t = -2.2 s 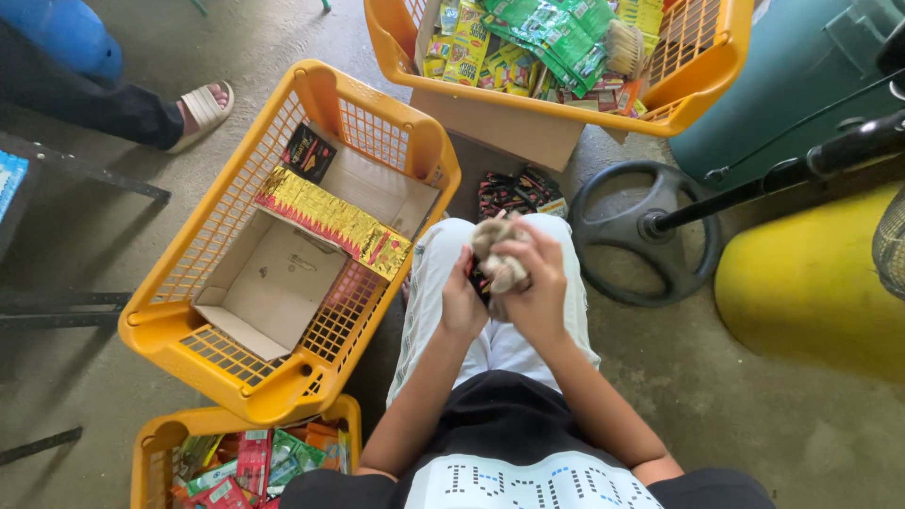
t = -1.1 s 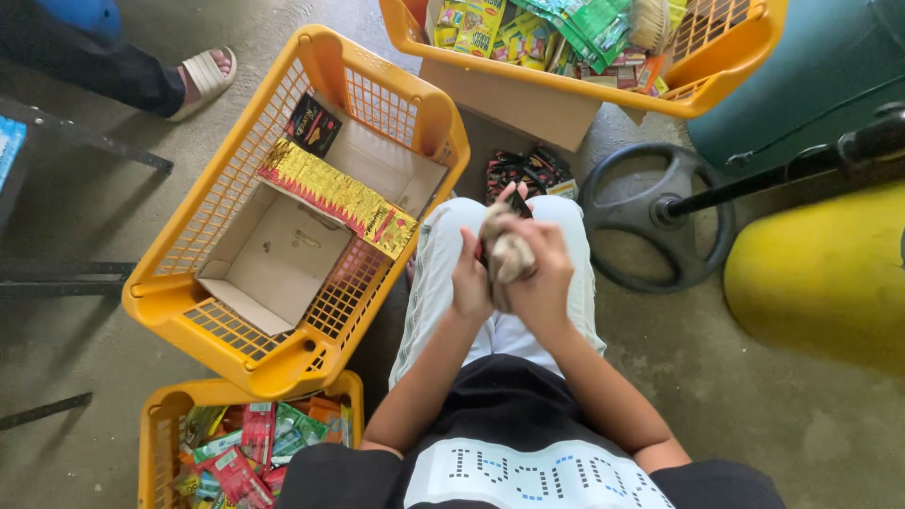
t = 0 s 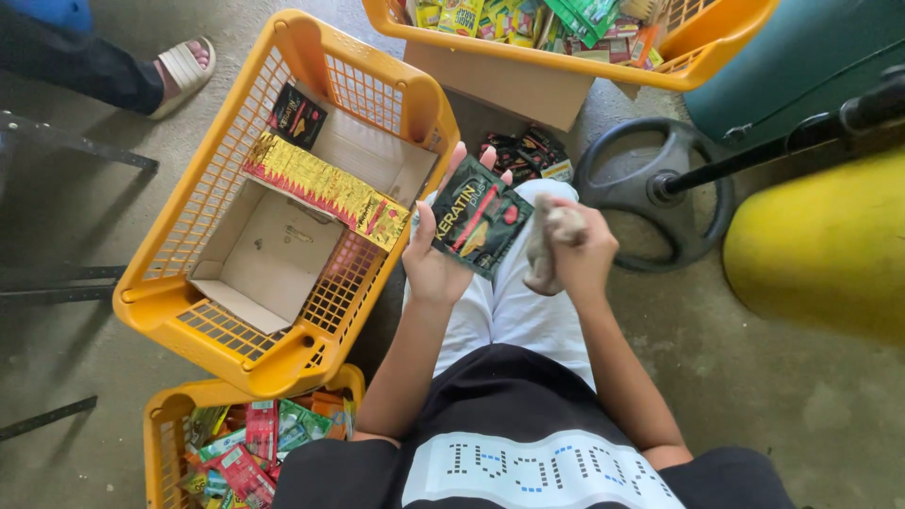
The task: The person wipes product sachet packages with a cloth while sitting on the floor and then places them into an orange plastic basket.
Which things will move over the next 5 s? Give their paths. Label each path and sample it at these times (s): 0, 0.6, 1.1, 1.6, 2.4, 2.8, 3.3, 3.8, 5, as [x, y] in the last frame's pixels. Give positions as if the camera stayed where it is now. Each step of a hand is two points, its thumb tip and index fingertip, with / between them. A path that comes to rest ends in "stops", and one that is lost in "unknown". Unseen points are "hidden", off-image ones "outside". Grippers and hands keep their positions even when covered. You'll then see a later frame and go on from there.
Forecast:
beige cloth: [549, 243] [498, 221] [605, 196] [646, 179] [539, 178] [470, 253] [468, 250] [479, 246] [486, 253]
black Keratin sachet: [478, 216] [483, 191] [561, 177] [612, 149] [512, 233] [511, 207] [492, 203] [496, 203] [459, 213]
left hand: [420, 199]/[461, 145] [438, 202]/[473, 154] [468, 173]/[493, 153] [499, 217]/[549, 227] [512, 235]/[520, 197] [485, 190]/[523, 153] [477, 196]/[511, 161] [471, 200]/[506, 160] [419, 198]/[463, 156]
right hand: [549, 220]/[553, 199] [464, 255]/[504, 188] [600, 189]/[583, 173] [646, 160]/[631, 150] [557, 207]/[592, 153] [461, 272]/[461, 240] [467, 255]/[475, 226] [476, 247]/[477, 225] [484, 257]/[482, 237]

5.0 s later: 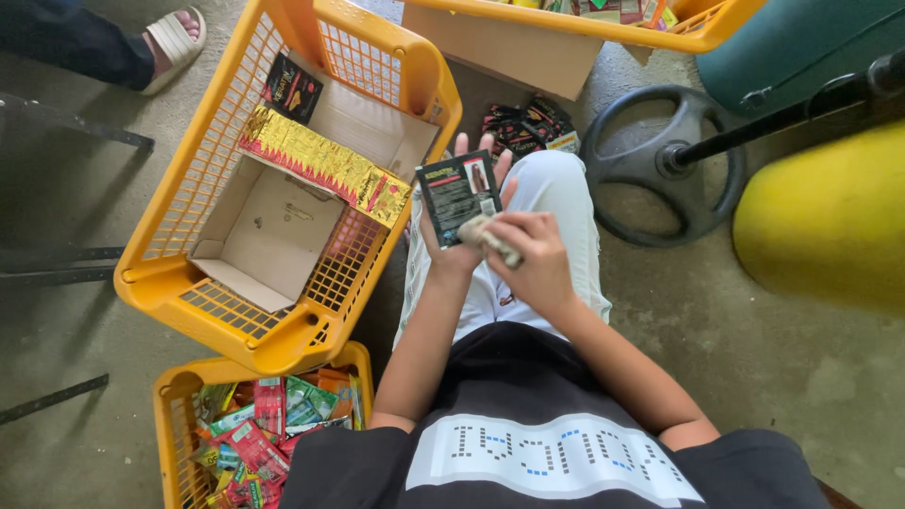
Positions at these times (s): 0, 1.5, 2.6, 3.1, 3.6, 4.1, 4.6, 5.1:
beige cloth: [489, 239] [493, 219] [554, 199] [517, 208] [483, 265] [509, 215] [511, 182] [499, 279]
black Keratin sachet: [461, 198] [457, 208] [474, 202] [486, 230] [472, 190] [480, 199] [487, 212] [463, 204]
left hand: [418, 183]/[464, 136] [411, 198]/[483, 150] [421, 191]/[479, 156] [462, 229]/[498, 201] [414, 183]/[484, 150] [452, 196]/[479, 142] [494, 250]/[504, 225] [411, 188]/[434, 153]
right hand: [488, 243]/[485, 223] [492, 227]/[483, 205] [548, 194]/[547, 168] [503, 216]/[506, 193] [486, 273]/[471, 259] [508, 227]/[500, 194] [512, 192]/[498, 169] [505, 286]/[481, 268]

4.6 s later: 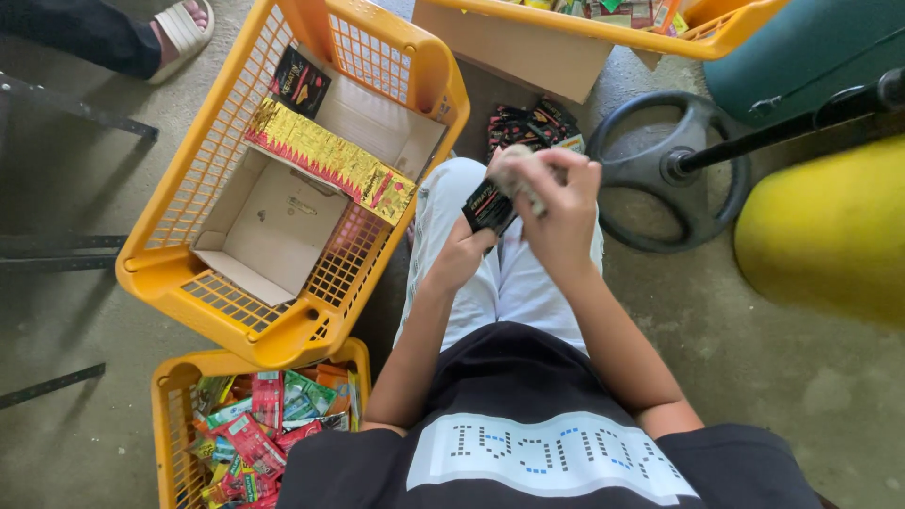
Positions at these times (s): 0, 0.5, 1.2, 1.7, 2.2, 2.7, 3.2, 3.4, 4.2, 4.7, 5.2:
beige cloth: [516, 177] [500, 273] [534, 267] [700, 225] [669, 251] [660, 246] [659, 250] [659, 251] [659, 252] [659, 257] [661, 259]
black Keratin sachet: [489, 206] [467, 198] [481, 204] [297, 76] [328, 97] [320, 101] stops
left hand: [495, 245]/[506, 221] [416, 179]/[439, 145] [478, 208]/[469, 182] [291, 86]/[283, 71] [321, 109]/[318, 94] [312, 114]/[309, 91] [310, 109]/[307, 90] [309, 106]/[305, 89] [314, 107]/[310, 86] stops
right hand: [516, 187]/[505, 163] [506, 281]/[483, 261] [528, 263]/[514, 214] [721, 200]/[723, 176] [681, 228]/[681, 217] [660, 232]/[666, 221] [657, 236]/[663, 227] [652, 236]/[659, 229] [642, 249]/[654, 244] [642, 255]/[654, 247] [642, 258]/[655, 252]

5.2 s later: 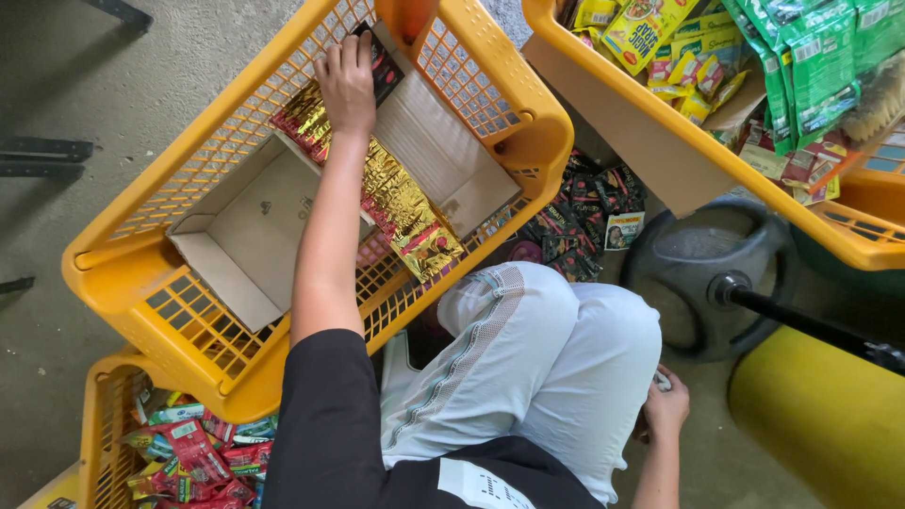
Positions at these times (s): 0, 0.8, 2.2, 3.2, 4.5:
beige cloth: [660, 383] [658, 386] [649, 380] [630, 341] [559, 271]
left hand: [364, 54]/[366, 30] [360, 55]/[369, 45] [361, 105]/[369, 44] [358, 106]/[360, 40] [536, 286]/[544, 269]
right hand: [644, 375]/[658, 370] [640, 378]/[655, 372] [633, 371]/[646, 365] [621, 343]/[637, 331] [557, 284]/[563, 267]

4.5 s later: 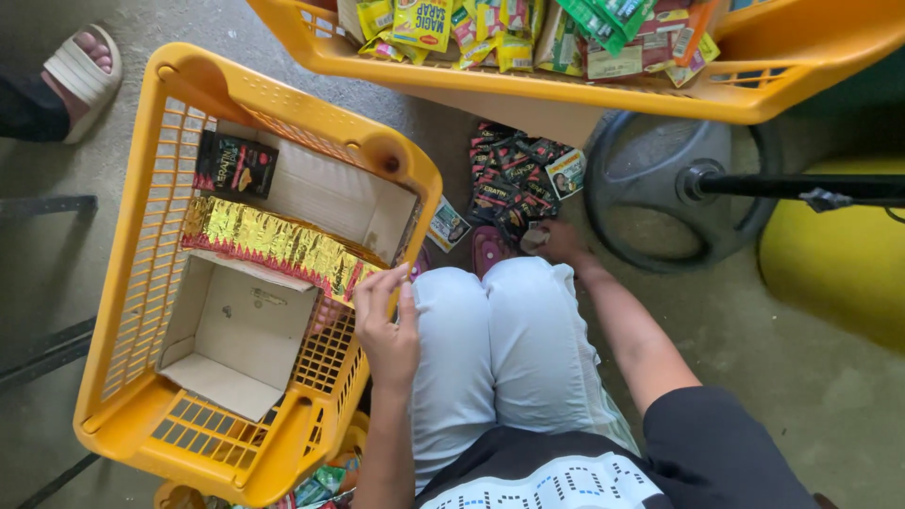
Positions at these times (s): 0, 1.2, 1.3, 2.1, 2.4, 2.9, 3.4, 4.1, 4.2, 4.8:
beige cloth: [534, 238] [569, 379] [594, 365] [500, 451] [466, 476] [468, 481] [489, 442] [486, 473] [484, 464] [489, 455]
black Keratin Plus sachet: hidden [501, 374] [500, 379] [488, 429] [495, 416] [493, 393] [477, 429] [462, 411] stops
left hand: [407, 284]/[409, 265] [498, 404]/[503, 390] [483, 408]/[490, 396] [429, 408]/[488, 414] [402, 402]/[491, 403] [402, 389]/[478, 387] [401, 436]/[464, 411] [385, 424]/[442, 382] [383, 420]/[448, 379] [390, 408]/[463, 371]
right hand: [537, 251]/[537, 232] [567, 366]/[566, 329] [603, 354]/[607, 305] [490, 454]/[490, 435] [459, 471]/[465, 463] [462, 469]/[461, 468] [480, 436]/[484, 428] [480, 465]/[482, 462] [478, 458]/[479, 455] [482, 452]/[484, 447]

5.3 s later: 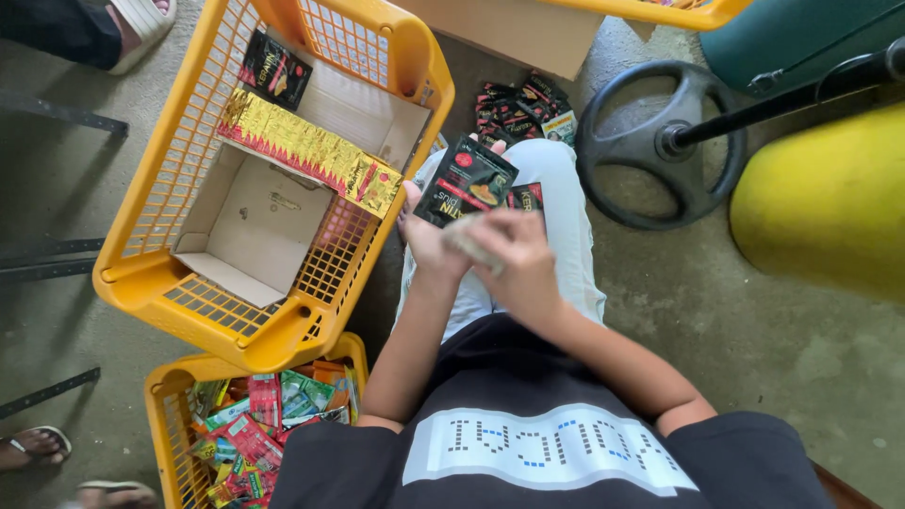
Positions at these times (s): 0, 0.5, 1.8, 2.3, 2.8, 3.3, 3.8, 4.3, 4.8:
beige cloth: [474, 243] [460, 246] [568, 228] [552, 200] [514, 167] [486, 183] [480, 186] [517, 207] [514, 184]
black Keratin Plus sachet: [465, 184] [476, 188] [487, 201] [503, 216] [486, 216] [479, 230] [487, 244] [471, 195] [476, 207]
left hand: [394, 172]/[466, 149] [423, 182]/[481, 165] [468, 203]/[474, 175] [484, 217]/[483, 184] [420, 216]/[482, 187] [436, 217]/[492, 192] [458, 218]/[505, 204] [426, 190]/[458, 154] [446, 200]/[478, 176]
right hand: [471, 237]/[473, 220] [456, 241]/[452, 222] [571, 199]/[576, 175] [542, 199]/[563, 157] [505, 181]/[509, 158] [478, 187]/[473, 167] [466, 201]/[459, 179] [510, 206]/[509, 191] [506, 186]/[507, 167]

